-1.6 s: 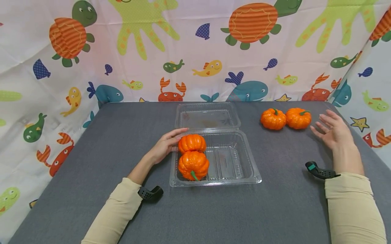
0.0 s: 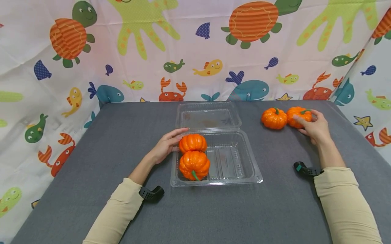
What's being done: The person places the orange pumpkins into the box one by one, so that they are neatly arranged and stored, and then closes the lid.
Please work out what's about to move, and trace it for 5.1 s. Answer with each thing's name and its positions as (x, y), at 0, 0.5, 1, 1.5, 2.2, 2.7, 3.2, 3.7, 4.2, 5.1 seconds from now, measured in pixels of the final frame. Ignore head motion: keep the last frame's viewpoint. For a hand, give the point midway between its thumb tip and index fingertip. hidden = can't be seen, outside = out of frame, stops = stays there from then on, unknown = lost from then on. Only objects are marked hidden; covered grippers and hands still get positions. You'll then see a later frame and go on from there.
small orange pumpkin: (299, 117) (300, 117) (300, 117) (300, 119) (299, 120) (299, 120) (301, 120) (303, 118) (303, 115) (298, 102)
right hand: (304, 112) (304, 111) (307, 112) (305, 114) (304, 113) (303, 114) (306, 114) (308, 113) (310, 110) (306, 98)

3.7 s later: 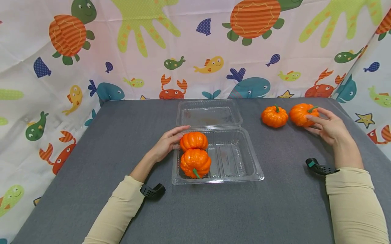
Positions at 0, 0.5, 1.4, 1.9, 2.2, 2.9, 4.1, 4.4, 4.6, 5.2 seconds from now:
small orange pumpkin: (304, 115) (305, 112) (299, 99) (290, 99) (282, 100) (259, 108) (233, 125) (231, 126) (229, 129) (223, 136)
right hand: (310, 111) (312, 108) (308, 95) (297, 95) (289, 96) (265, 104) (240, 121) (237, 123) (235, 125) (228, 133)

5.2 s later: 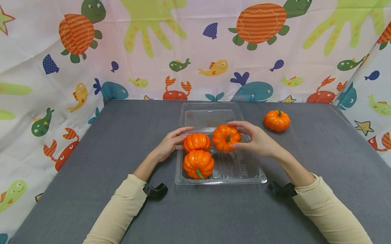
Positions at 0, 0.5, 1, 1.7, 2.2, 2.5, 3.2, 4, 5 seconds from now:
small orange pumpkin: (227, 138) (225, 140) (225, 139) (226, 143) (226, 146) stops
right hand: (231, 135) (230, 135) (229, 137) (230, 140) (229, 143) (227, 140) (227, 140) (230, 138) (233, 137)

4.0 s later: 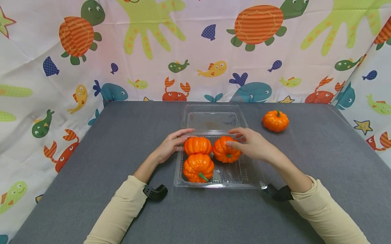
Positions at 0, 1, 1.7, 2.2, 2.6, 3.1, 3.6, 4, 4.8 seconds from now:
right hand: (229, 138) (232, 137) (240, 128) (247, 119) (257, 110) (272, 103) (284, 100) (289, 101) (297, 105)

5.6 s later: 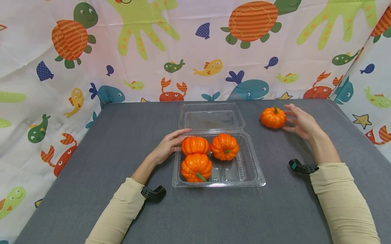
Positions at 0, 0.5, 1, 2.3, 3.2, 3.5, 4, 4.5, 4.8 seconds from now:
right hand: (286, 104) (285, 106) (282, 110) (275, 113) (274, 114) (273, 116) (273, 116) stops

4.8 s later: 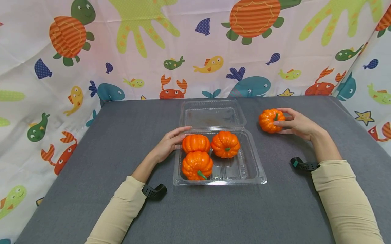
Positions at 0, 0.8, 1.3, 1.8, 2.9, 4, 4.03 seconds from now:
small orange pumpkin: (272, 121) (271, 111) (267, 107) (263, 107) (247, 120) (235, 143) (235, 145)
right hand: (275, 116) (274, 107) (271, 103) (267, 103) (251, 116) (240, 140) (239, 141)

